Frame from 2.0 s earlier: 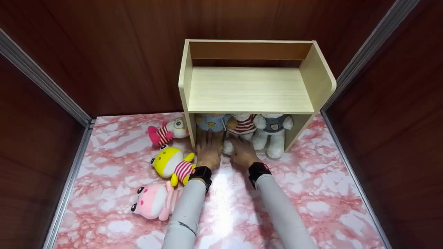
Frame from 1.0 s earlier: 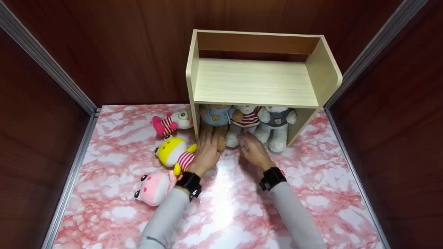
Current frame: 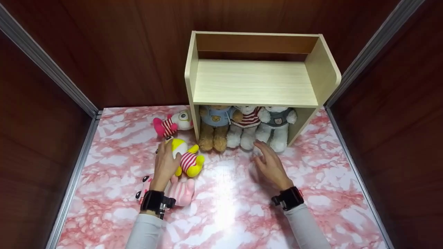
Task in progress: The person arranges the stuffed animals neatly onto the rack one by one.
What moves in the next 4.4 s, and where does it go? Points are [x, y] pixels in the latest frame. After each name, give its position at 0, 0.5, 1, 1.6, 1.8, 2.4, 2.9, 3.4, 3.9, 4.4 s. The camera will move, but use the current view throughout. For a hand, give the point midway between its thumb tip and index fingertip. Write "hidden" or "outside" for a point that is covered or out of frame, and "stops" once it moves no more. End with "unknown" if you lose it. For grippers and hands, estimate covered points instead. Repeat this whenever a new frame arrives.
yellow frog plush toy: [181, 157] [181, 156] [181, 157] [191, 152] [199, 154] [220, 158] [227, 157] [232, 157] [245, 148] [264, 134]
left hand: [180, 144] [168, 147] [172, 147] [182, 142] [192, 143] [216, 146] [224, 147] [230, 148] [225, 148] [216, 150]
right hand: [258, 147] [259, 149] [258, 151] [254, 149] [251, 150] [237, 153] [236, 157] [240, 156] [255, 148] [274, 132]

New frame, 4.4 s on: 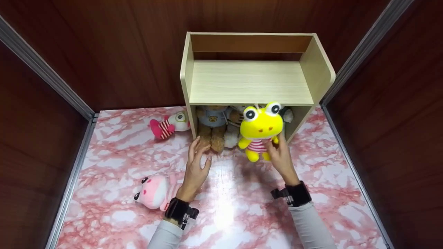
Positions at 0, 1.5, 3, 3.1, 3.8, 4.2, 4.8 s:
yellow frog plush toy: [260, 133] [301, 63] [293, 49] stops
pink frog plush toy: [161, 192] [161, 192] [161, 192] [161, 192] [161, 192] [167, 189] [183, 189]
left hand: [213, 150] [205, 152] [194, 155] [192, 155] [159, 163] [166, 170] [182, 171]
right hand: [271, 131] [309, 64] [309, 53] [308, 55] [310, 99] [305, 115] [262, 143]

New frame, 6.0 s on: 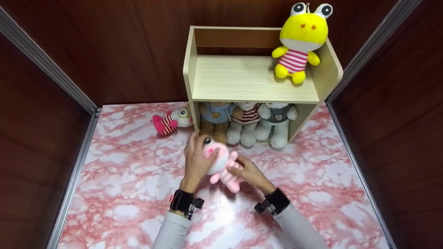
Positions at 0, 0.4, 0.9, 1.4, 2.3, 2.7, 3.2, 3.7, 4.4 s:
pink frog plush toy: [220, 161] [226, 153] [231, 155] [239, 150] [266, 98] [269, 56] [258, 49] [258, 47] [258, 43]
left hand: [216, 142] [218, 151] [225, 155] [220, 157] [218, 169] [220, 170] [219, 169] [220, 169] [216, 165]
right hand: [231, 160] [237, 154] [237, 162] [244, 156] [268, 104] [271, 63] [264, 58] [265, 52] [269, 61]

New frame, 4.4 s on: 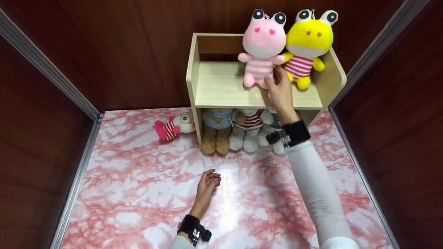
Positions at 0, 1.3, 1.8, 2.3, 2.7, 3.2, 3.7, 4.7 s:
white and pink panda plush with glasses: [176, 127] [176, 127] [178, 126] [175, 130] [175, 135] [179, 145] [198, 149] [233, 149]
left hand: [220, 171] [180, 129] [174, 130] [171, 139] [172, 151] [178, 163] [195, 166] [218, 152]
right hand: [274, 68] [280, 137] [277, 148] [279, 149] [275, 150] [256, 148] [236, 144] [247, 133]

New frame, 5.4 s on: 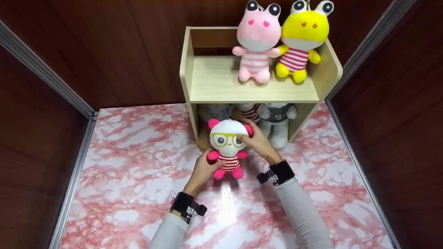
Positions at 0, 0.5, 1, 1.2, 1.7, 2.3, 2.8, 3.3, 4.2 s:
white and pink panda plush with glasses: [228, 147] [224, 142] [228, 140] [227, 135] [227, 110] [223, 64] [218, 42] [211, 35] [214, 42]
left hand: [226, 153] [222, 148] [228, 147] [226, 142] [222, 118] [217, 75] [212, 55] [206, 46] [207, 53]
right hand: [242, 125] [238, 146] [237, 147] [239, 143] [253, 141] [255, 142] [253, 146] stops

